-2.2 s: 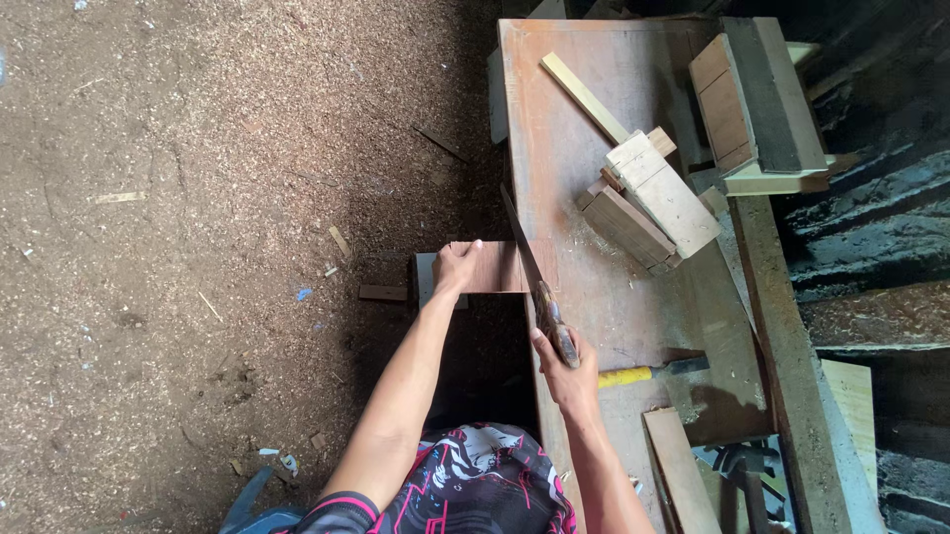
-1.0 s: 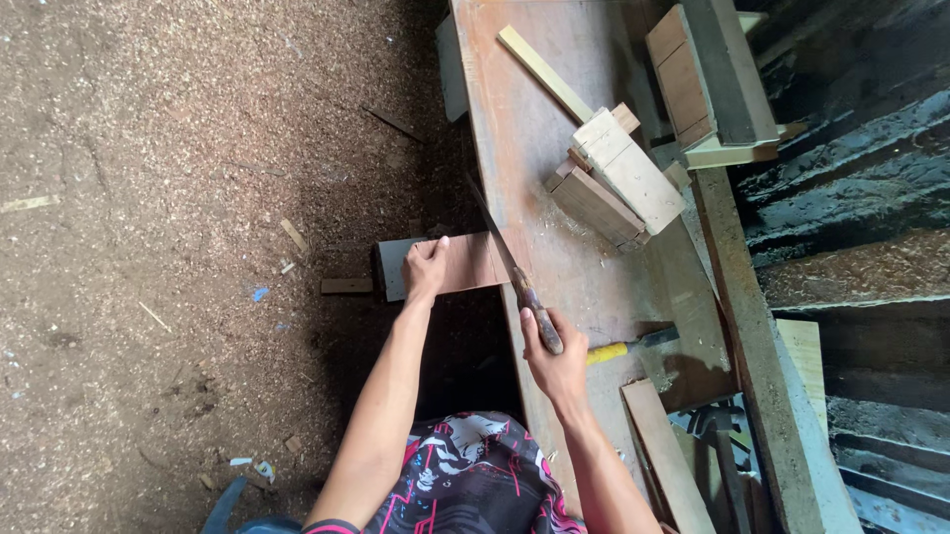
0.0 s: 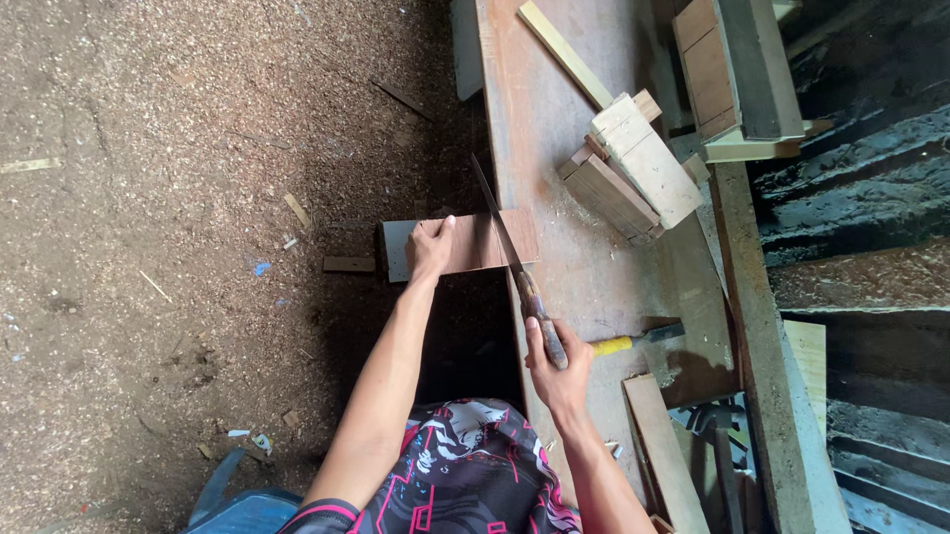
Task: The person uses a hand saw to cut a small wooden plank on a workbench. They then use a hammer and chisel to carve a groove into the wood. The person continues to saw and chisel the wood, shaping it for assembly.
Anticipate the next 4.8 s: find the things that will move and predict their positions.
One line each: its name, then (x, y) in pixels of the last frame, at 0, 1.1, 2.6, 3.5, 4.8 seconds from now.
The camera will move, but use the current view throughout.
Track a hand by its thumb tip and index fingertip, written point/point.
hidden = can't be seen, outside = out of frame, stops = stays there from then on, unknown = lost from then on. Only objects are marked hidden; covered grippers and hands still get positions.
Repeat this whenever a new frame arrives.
hand saw: (515, 264) (521, 262) (519, 240) (508, 225) (515, 250)
right hand: (531, 319)/(532, 337) (537, 318)/(536, 341) (531, 300)/(529, 323) (525, 266)/(524, 295) (528, 298)/(526, 323)

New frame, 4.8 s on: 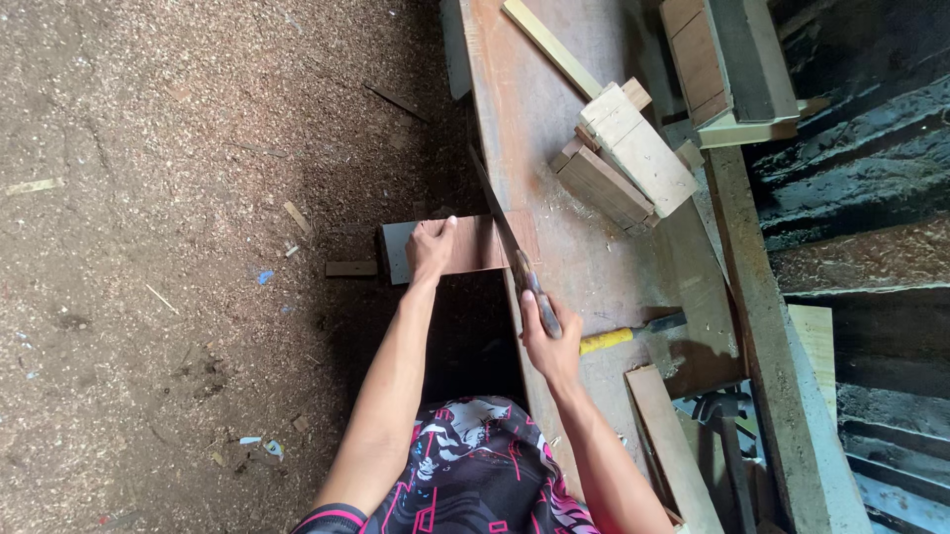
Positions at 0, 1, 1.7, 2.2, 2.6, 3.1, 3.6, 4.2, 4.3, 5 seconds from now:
hand saw: (512, 246) (498, 218) (644, 282) (799, 419) (835, 435) (824, 458) stops
small reddish wooden plank: (475, 243) (483, 255) (529, 326) (577, 373) (593, 383) (600, 391) stops
yellow-handled chisel: (632, 332) (632, 332) (632, 332) (632, 332) (632, 332) (632, 332) (644, 345) (595, 313) stops
claw hammer: (735, 467) (735, 467) (735, 467) (735, 467) (735, 467) outside outside outside outside outside
left hand: (452, 219)/(439, 231) (458, 231)/(446, 244) (513, 283)/(491, 289) (549, 337)/(515, 317) (555, 349)/(522, 312) (588, 364)/(619, 359) (656, 372)/(676, 366) (620, 325)/(624, 318) (622, 330)/(632, 318) (616, 328)/(629, 307)
right hand: (527, 294)/(527, 320) (511, 283)/(512, 299) (575, 366)/(580, 368) (650, 444)/(668, 456) (635, 457)/(683, 442) (720, 475)/(752, 463) (738, 467)/(770, 467) (743, 472)/(775, 466) (728, 471)/(759, 464) (727, 477)/(758, 469)

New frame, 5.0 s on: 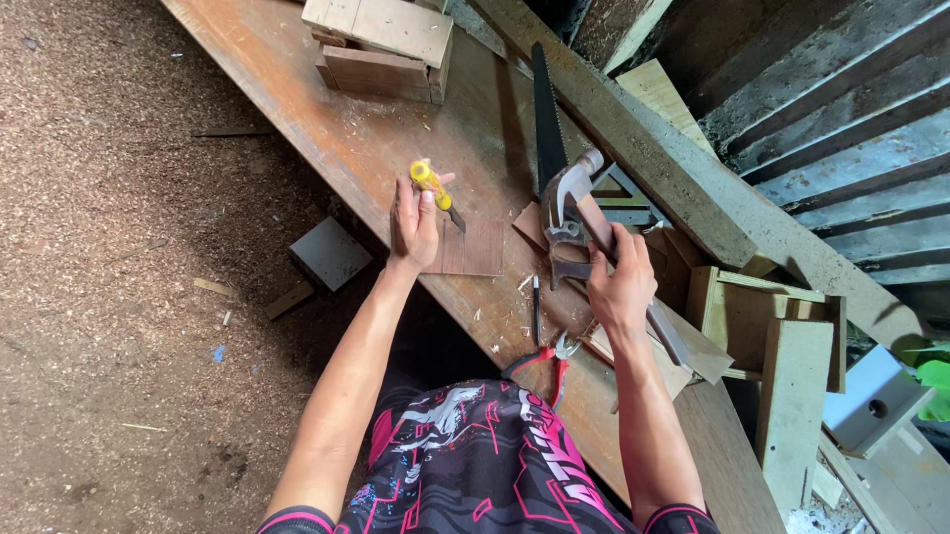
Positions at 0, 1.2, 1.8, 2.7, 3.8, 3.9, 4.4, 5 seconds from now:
yellow-handled chisel: (438, 194) (476, 190) (479, 195) (474, 195) (452, 189) (451, 188) (436, 198) (429, 202)
claw hammer: (617, 255) (600, 208) (609, 201) (606, 232) (567, 296) (559, 303) (556, 320) (556, 322)
left hand: (425, 189)/(428, 165) (497, 177)/(481, 201) (502, 180)/(482, 204) (498, 184)/(488, 203) (478, 174)/(465, 199) (476, 173)/(464, 199) (449, 167)/(445, 199) (442, 169)/(437, 198)
right hand: (596, 249)/(612, 225) (550, 190)/(568, 185) (568, 184)/(586, 182) (540, 215)/(566, 213) (547, 272)/(560, 279) (535, 282)/(550, 291) (523, 289)/(540, 297) (523, 290)/(539, 297)

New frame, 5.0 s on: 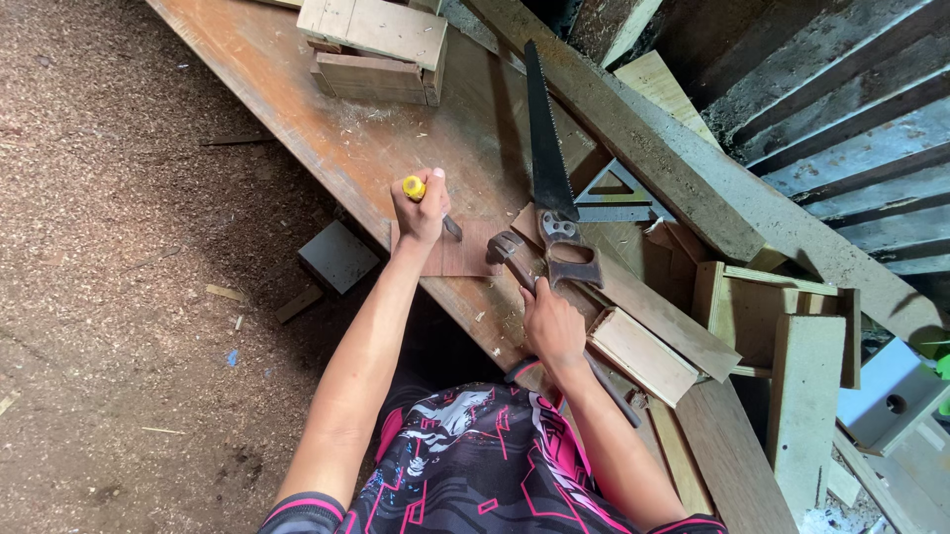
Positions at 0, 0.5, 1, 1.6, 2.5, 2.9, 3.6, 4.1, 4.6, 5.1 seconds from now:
yellow-handled chisel: (429, 205) (439, 200) (472, 186) (479, 195) (477, 199) (479, 206) (439, 206) (424, 221) (422, 226) (423, 230)
claw hammer: (557, 320) (557, 318) (573, 289) (600, 231) (593, 234) (613, 224) (561, 309) (551, 318) stops
left hand: (438, 172)/(434, 200) (452, 165)/(452, 197) (491, 169)/(479, 194) (502, 186)/(487, 207) (502, 193)/(487, 212) (505, 198)/(481, 216) (459, 182)/(446, 208) (428, 197)/(420, 222) (426, 200)/(416, 225) (428, 205)/(421, 233)
right hand: (524, 290)/(540, 297) (524, 288)/(541, 295) (552, 255)/(562, 266) (548, 205)/(572, 206) (550, 213)/(577, 213) (585, 212)/(598, 211) (533, 286)/(549, 294) (521, 297)/(537, 302) stops

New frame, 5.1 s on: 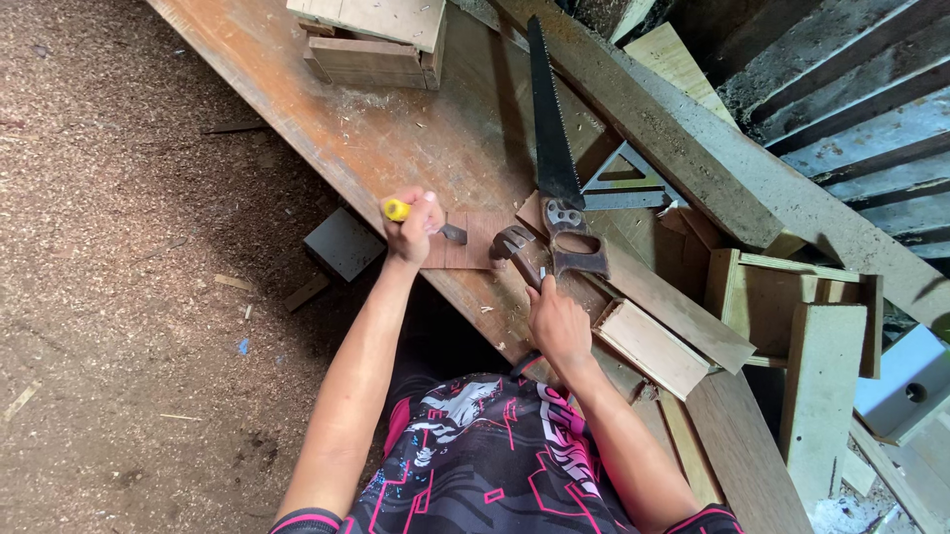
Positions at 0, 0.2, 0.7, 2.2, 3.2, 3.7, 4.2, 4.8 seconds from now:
yellow-handled chisel: (425, 221) (442, 218) (476, 202) (482, 215) (411, 223) (410, 228) (453, 219) (487, 220)
claw hammer: (560, 314) (566, 302) (610, 254) (638, 260) (556, 312) (556, 313) (583, 289) (633, 270)
left hand: (429, 195)/(423, 224) (461, 195)/(454, 222) (503, 195)/(486, 218) (509, 204)/(485, 223) (404, 202)/(396, 222) (403, 209)/(395, 228) (479, 208)/(462, 229) (511, 213)/(506, 221)
right hand: (530, 288)/(547, 295) (540, 275)/(556, 284) (574, 228)/(584, 217) (609, 231)/(618, 233) (529, 292)/(545, 297) (528, 291)/(546, 299) (562, 261)/(571, 270) (589, 254)/(602, 246)

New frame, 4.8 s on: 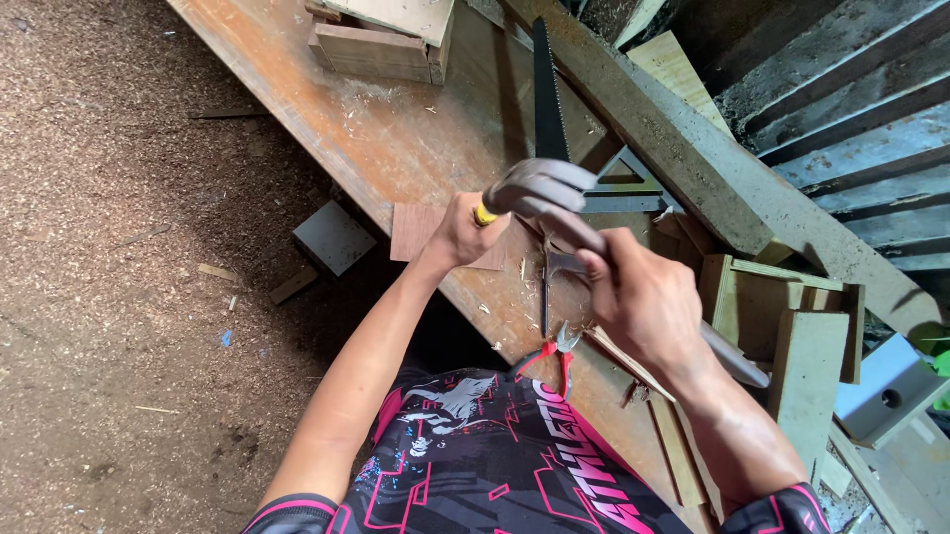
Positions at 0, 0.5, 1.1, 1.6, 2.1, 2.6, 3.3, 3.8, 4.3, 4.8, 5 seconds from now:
yellow-handled chisel: (482, 215) (484, 214) (486, 215) (477, 219) (429, 222) (407, 242) (466, 227) (495, 225) stops
claw hammer: (629, 270) (637, 268) (642, 263) (597, 296) (559, 321) (557, 322) (579, 297) (624, 292) (640, 289) (637, 293) (682, 278)
left hand: (507, 209)/(501, 217) (510, 214)/(493, 226) (510, 218)/(490, 227) (502, 218)/(484, 227) (445, 208)/(436, 230) (398, 228)/(393, 246) (491, 217)/(474, 235) (515, 225)/(506, 228) (521, 231)/(513, 233) (513, 231)/(507, 231) (518, 229)/(500, 233)
right hand: (586, 253)/(599, 245) (587, 252)/(606, 247) (609, 249)/(623, 241) (576, 280)/(588, 284) (532, 302)/(548, 308) (529, 300)/(547, 305) (561, 274)/(572, 283) (588, 273)/(608, 269) (592, 273)/(612, 269) (594, 282)/(610, 273) (647, 265)/(659, 257)

